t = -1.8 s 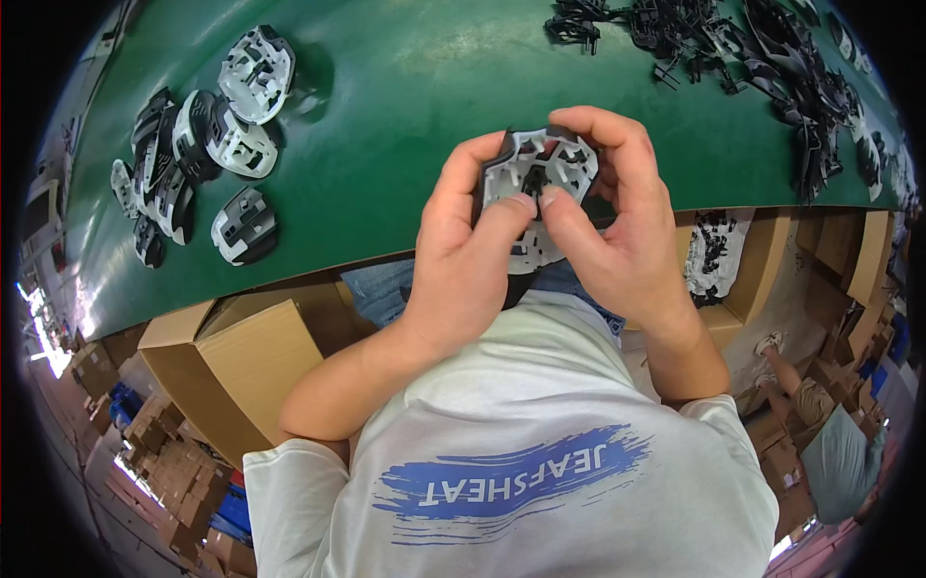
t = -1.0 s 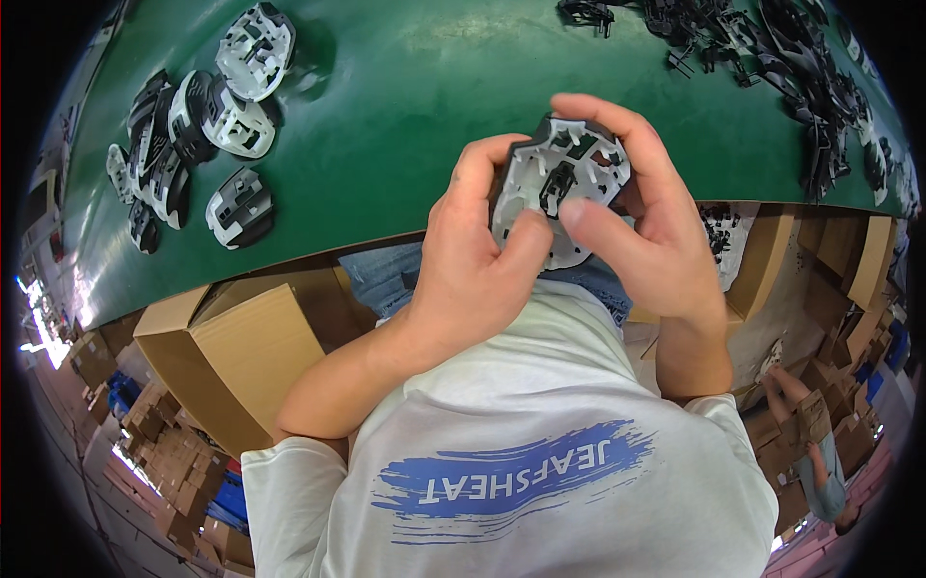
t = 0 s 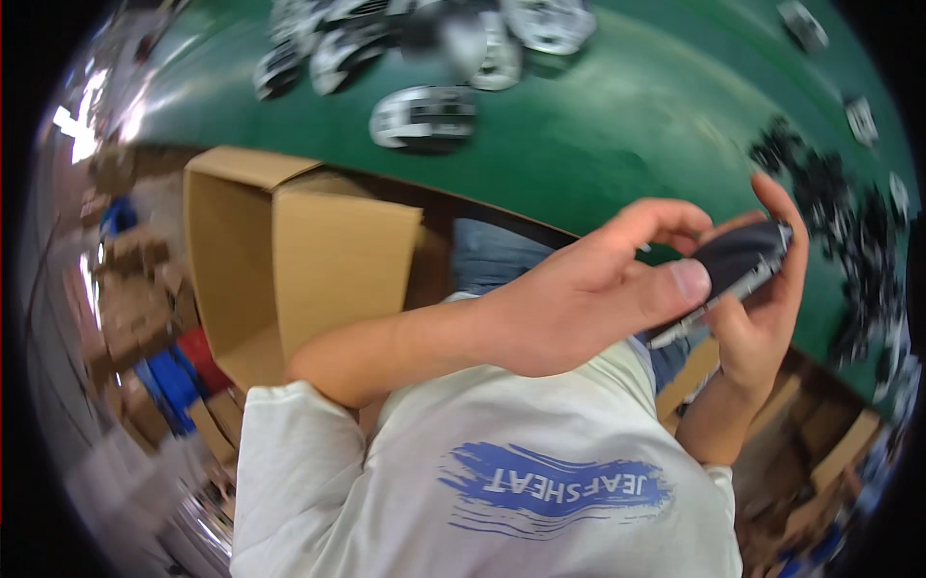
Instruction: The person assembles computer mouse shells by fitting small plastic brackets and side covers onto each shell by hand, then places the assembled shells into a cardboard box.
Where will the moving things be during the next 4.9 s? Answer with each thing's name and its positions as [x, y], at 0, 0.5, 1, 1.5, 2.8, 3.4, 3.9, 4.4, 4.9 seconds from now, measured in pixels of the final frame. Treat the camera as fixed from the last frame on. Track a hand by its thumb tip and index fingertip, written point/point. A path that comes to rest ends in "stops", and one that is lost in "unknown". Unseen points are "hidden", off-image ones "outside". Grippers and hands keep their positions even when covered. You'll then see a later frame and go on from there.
black and white mouse shell: [723, 275] [303, 279] [362, 237] hidden hidden hidden hidden hidden hidden
black and white mouse shell: [803, 26] [803, 26] [803, 26] [803, 26] [779, 138] [721, 193] [711, 205] [735, 260] [691, 206]
small black plastic bracket: hidden hidden hidden hidden [769, 244] [733, 216] [773, 224] [756, 213] [712, 226]
left hand: [700, 278]/[697, 225] [261, 329]/[325, 191] [373, 246]/[350, 230] [242, 201]/[233, 195] [682, 68]/[745, 116] [661, 158]/[716, 155] [676, 253]/[730, 132] [703, 330]/[734, 178] [642, 163]/[690, 141]
right hand: [700, 287]/[743, 178] [433, 406]/[451, 98] [691, 181]/[691, 134] [747, 218]/[764, 188] [772, 254]/[787, 231] [751, 227]/[767, 218] [777, 236]/[801, 200] [761, 227]/[778, 193] [718, 242]/[730, 221]

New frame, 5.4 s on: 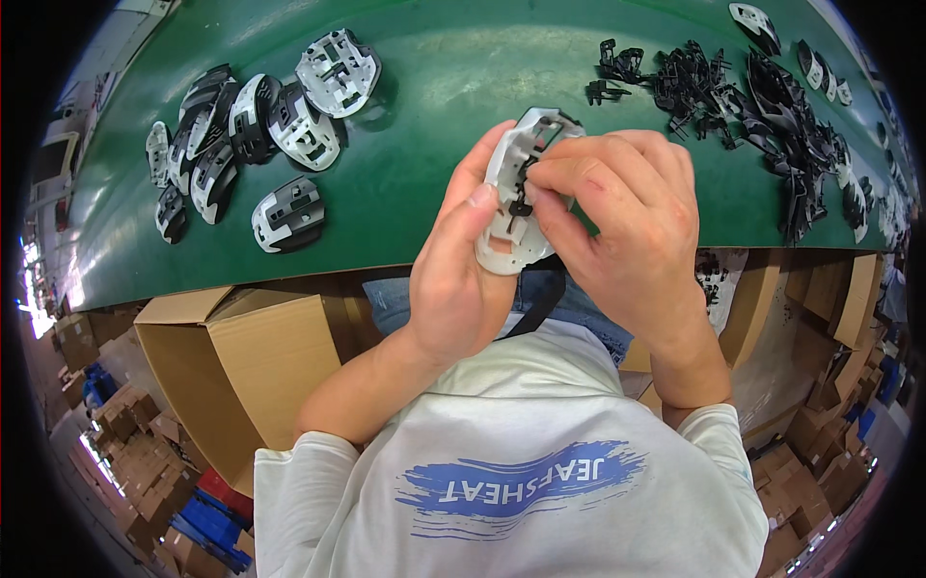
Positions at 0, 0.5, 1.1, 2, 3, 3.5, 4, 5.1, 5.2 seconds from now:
black and white mouse shell: [521, 191] [512, 197] [540, 208] [521, 214] [569, 161] [540, 182] [560, 207] [569, 227] [569, 223]
small black plastic bracket: [522, 188] [515, 189] [542, 200] [516, 197] [544, 154] hidden hidden hidden hidden
curved black side cover: hidden hidden hidden hidden hidden hidden [603, 202] [611, 227] [625, 222]
left hand: [492, 193]/[513, 124] [510, 224]/[500, 149] [520, 228]/[515, 167] [506, 233]/[489, 163] [486, 120]/[585, 135] [484, 128]/[536, 132] [541, 158]/[564, 159] [573, 176]/[552, 171] [574, 165]/[555, 165]
right hand: [548, 190]/[554, 180] [557, 209]/[558, 186] [552, 233]/[565, 150] [532, 229]/[524, 158] [796, 209]/[799, 195] [785, 176]/[793, 169] [591, 226]/[598, 196] [581, 294]/[612, 183] [588, 291]/[629, 183]

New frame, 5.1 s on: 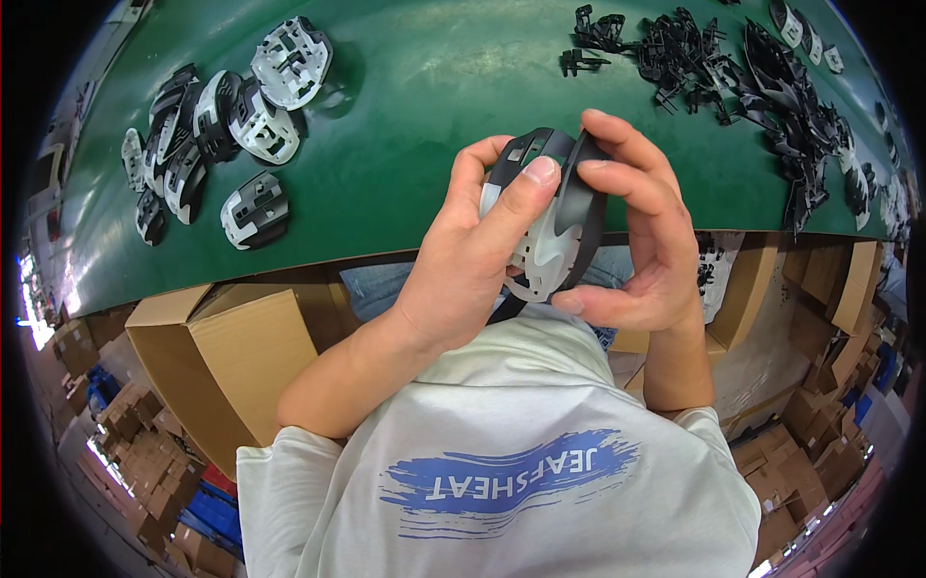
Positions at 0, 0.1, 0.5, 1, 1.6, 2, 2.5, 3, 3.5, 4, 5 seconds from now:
black and white mouse shell: [535, 214] [535, 210] [539, 219] [529, 222] [524, 198] [538, 236] [543, 287] [462, 291] [347, 342] [336, 324] [398, 313]
curved black side cover: [584, 214] [599, 208] [580, 223] [577, 223] [566, 179] [575, 276] [557, 329] [496, 310] [418, 332] [354, 349] hidden
left hand: [538, 158]/[522, 151] [538, 146]/[525, 145] [518, 155]/[537, 152] [503, 173]/[526, 165] [568, 221]/[532, 140] [551, 335]/[541, 155] [540, 356]/[564, 193] [486, 362]/[392, 233] [378, 384]/[275, 315] [363, 374]/[319, 298] [410, 362]/[395, 304]
right hand: [553, 286]/[583, 165] [560, 284]/[602, 164] [559, 293]/[578, 195] [553, 297]/[563, 194] [531, 283]/[547, 187] [568, 314]/[522, 131] [553, 364]/[527, 199] [510, 316]/[482, 195] [364, 370]/[345, 254] [346, 378]/[332, 268] [409, 338]/[391, 277]

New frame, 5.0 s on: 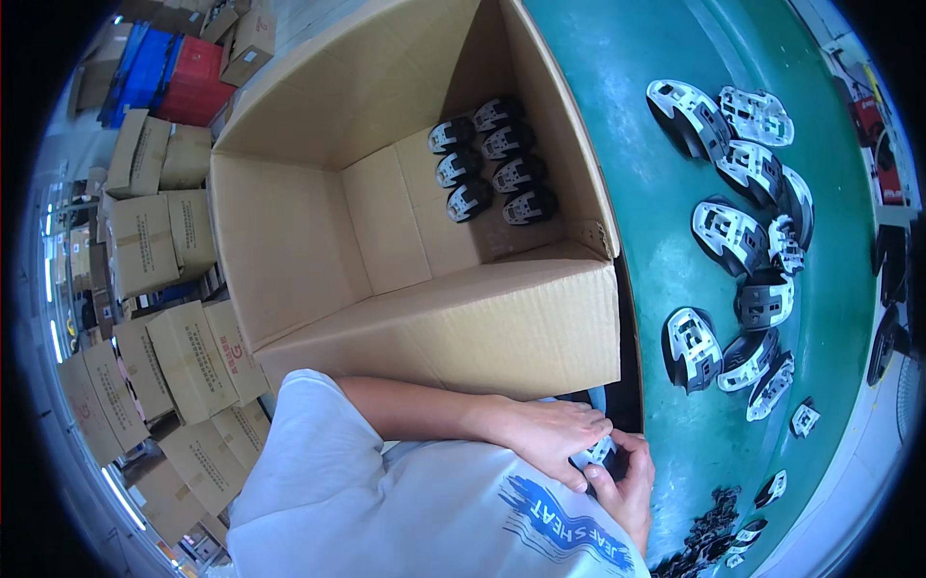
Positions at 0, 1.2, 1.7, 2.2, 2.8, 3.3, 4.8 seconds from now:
black and white mouse shell: [596, 454] [582, 507] [691, 516] [671, 516] [685, 498] [675, 492] [678, 517]
curved black side cover: hidden [605, 549] [700, 528] [678, 547] [683, 524] [680, 503] [678, 534]
left hand: [574, 484]/[593, 439] [578, 473]/[599, 456] [689, 517]/[699, 495] [668, 520]/[685, 495] [680, 506]/[697, 478] [691, 469]/[688, 475] [701, 506]/[692, 502]
right hand: [582, 470]/[616, 437] [603, 534]/[616, 535] [675, 525]/[725, 519] [656, 542]/[700, 539] [713, 522]/[705, 515] [708, 505]/[704, 489] [657, 530]/[708, 526]

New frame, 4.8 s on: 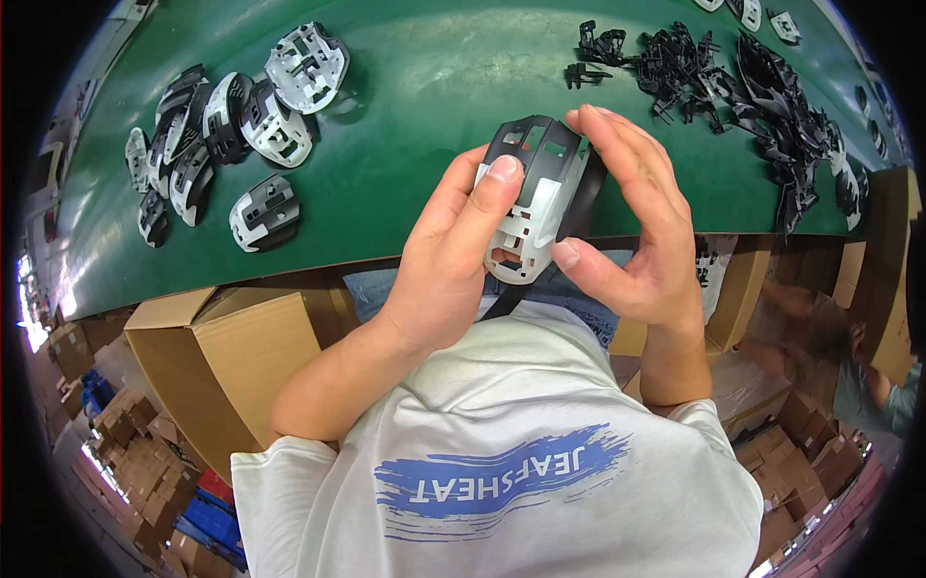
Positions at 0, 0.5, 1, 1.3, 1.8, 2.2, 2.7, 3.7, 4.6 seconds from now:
black and white mouse shell: [528, 199] [521, 215] [532, 220] [530, 215] [589, 291] [583, 326] [605, 321] [479, 223] [309, 356]
curved black side cover: [584, 195] [557, 203] [559, 203] [556, 209] [617, 323] hidden hidden [492, 198] [336, 366]
left hand: [493, 154]/[531, 153] [490, 162]/[539, 165] [509, 163]/[550, 176] [512, 156]/[544, 168] [580, 359]/[573, 227] [560, 346]/[559, 265] [582, 330]/[583, 252] [483, 236]/[465, 205] [336, 420]/[287, 296]
right hand: [563, 240]/[585, 115] [534, 266]/[551, 140] [539, 251]/[550, 153] [541, 235]/[551, 154] [606, 378]/[583, 188] [546, 391]/[564, 306] [581, 393]/[654, 251] [572, 177]/[505, 199] [365, 402]/[301, 278]

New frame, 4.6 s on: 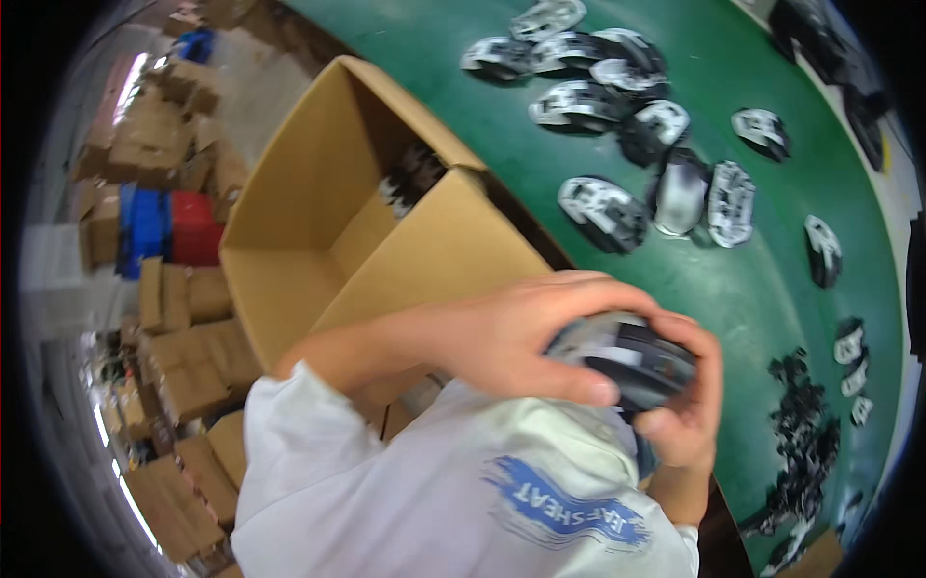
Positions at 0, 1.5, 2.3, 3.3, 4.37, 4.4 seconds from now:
black and white mouse shell: [622, 361] [418, 232] [732, 342] [797, 528] stops
curved black side cover: [637, 387] [421, 236] hidden hidden hidden hidden
black and white mouse shell: [761, 131] [761, 131] [761, 131] [761, 131] [759, 389] [761, 387]
left hand: [596, 413]/[647, 316] [409, 245]/[405, 215] [649, 329]/[719, 374] [718, 301]/[757, 290] [739, 387]/[810, 388] [736, 384]/[815, 373]
right hand: [630, 423]/[657, 317] [713, 313]/[718, 298] [730, 386]/[777, 349] [749, 554]/[756, 555] [742, 425]/[775, 392] [754, 429]/[774, 394]

